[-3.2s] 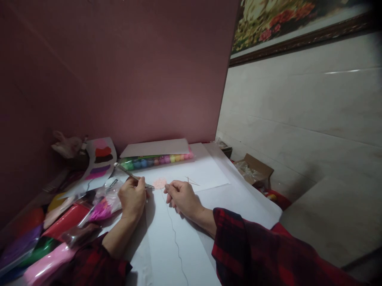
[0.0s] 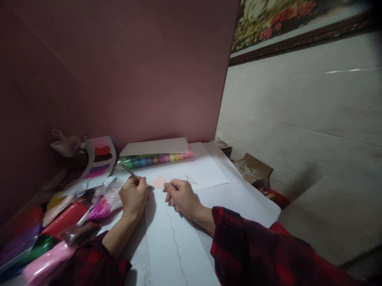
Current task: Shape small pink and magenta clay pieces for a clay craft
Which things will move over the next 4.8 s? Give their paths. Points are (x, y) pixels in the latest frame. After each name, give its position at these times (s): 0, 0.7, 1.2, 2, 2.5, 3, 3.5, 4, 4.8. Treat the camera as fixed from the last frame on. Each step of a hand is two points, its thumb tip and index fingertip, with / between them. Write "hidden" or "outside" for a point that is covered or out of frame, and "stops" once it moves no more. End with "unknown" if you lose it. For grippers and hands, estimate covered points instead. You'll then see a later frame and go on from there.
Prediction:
metal craft knife: (137, 177) (136, 177) (137, 177) (136, 175) (180, 185) (186, 178) (187, 176) (186, 178) (187, 175)
white paper strip with wavy line: (174, 233) (174, 233) (174, 233) (174, 233) (174, 233) (174, 233) (174, 233) (182, 237) (180, 241)
left hand: (145, 176)/(146, 182) (145, 176)/(146, 183) (146, 177)/(146, 183) (143, 173)/(146, 181) (164, 195)/(164, 201) (154, 214)/(157, 217) (169, 234)/(171, 225) (173, 234)/(172, 213) (173, 230)/(172, 233)
right hand: (165, 183)/(164, 193) (165, 183)/(164, 193) (165, 183)/(164, 193) (166, 183)/(165, 192) (167, 185)/(165, 189) (177, 173)/(181, 179) (181, 169)/(180, 178) (177, 172)/(181, 182) (177, 172)/(180, 175)

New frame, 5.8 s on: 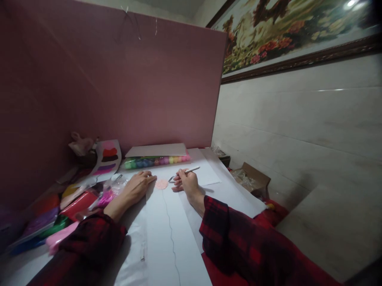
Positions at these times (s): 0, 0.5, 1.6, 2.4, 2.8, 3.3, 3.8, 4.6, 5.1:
left hand: (151, 182)/(155, 184) (150, 179)/(158, 178) (154, 178)/(157, 178) (150, 176)/(156, 177) (150, 176)/(157, 178) (151, 176)/(157, 177) (152, 177)/(157, 179) (154, 177)/(159, 178) (152, 176)/(156, 175)

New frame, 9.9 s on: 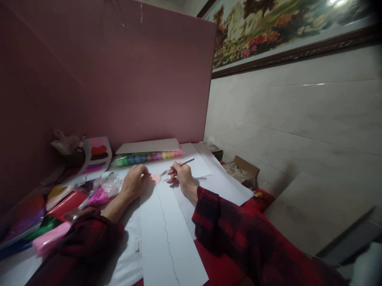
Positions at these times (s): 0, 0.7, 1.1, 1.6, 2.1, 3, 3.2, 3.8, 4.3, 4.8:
metal craft knife: (178, 166) (178, 167) (178, 166) (178, 166) (181, 164) (171, 162) stops
left hand: (147, 173)/(147, 175) (149, 174)/(152, 176) (152, 173)/(150, 177) (150, 174)/(150, 178) (167, 201)/(170, 199) (172, 207)/(171, 206) stops
right hand: (174, 161)/(172, 167) (174, 161)/(172, 167) (174, 161)/(172, 167) (172, 162)/(172, 166) (174, 161)/(176, 166) (166, 168)/(164, 168) (165, 169)/(163, 168) (164, 169)/(163, 170) (165, 166)/(165, 167) (164, 167)/(164, 167)

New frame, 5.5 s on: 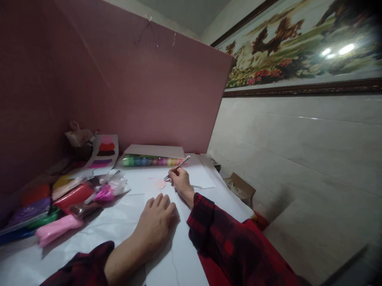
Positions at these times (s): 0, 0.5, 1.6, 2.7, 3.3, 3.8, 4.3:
right hand: (170, 172)/(170, 172) (169, 171)/(169, 171) (172, 169)/(170, 170) (163, 173)/(162, 175) stops

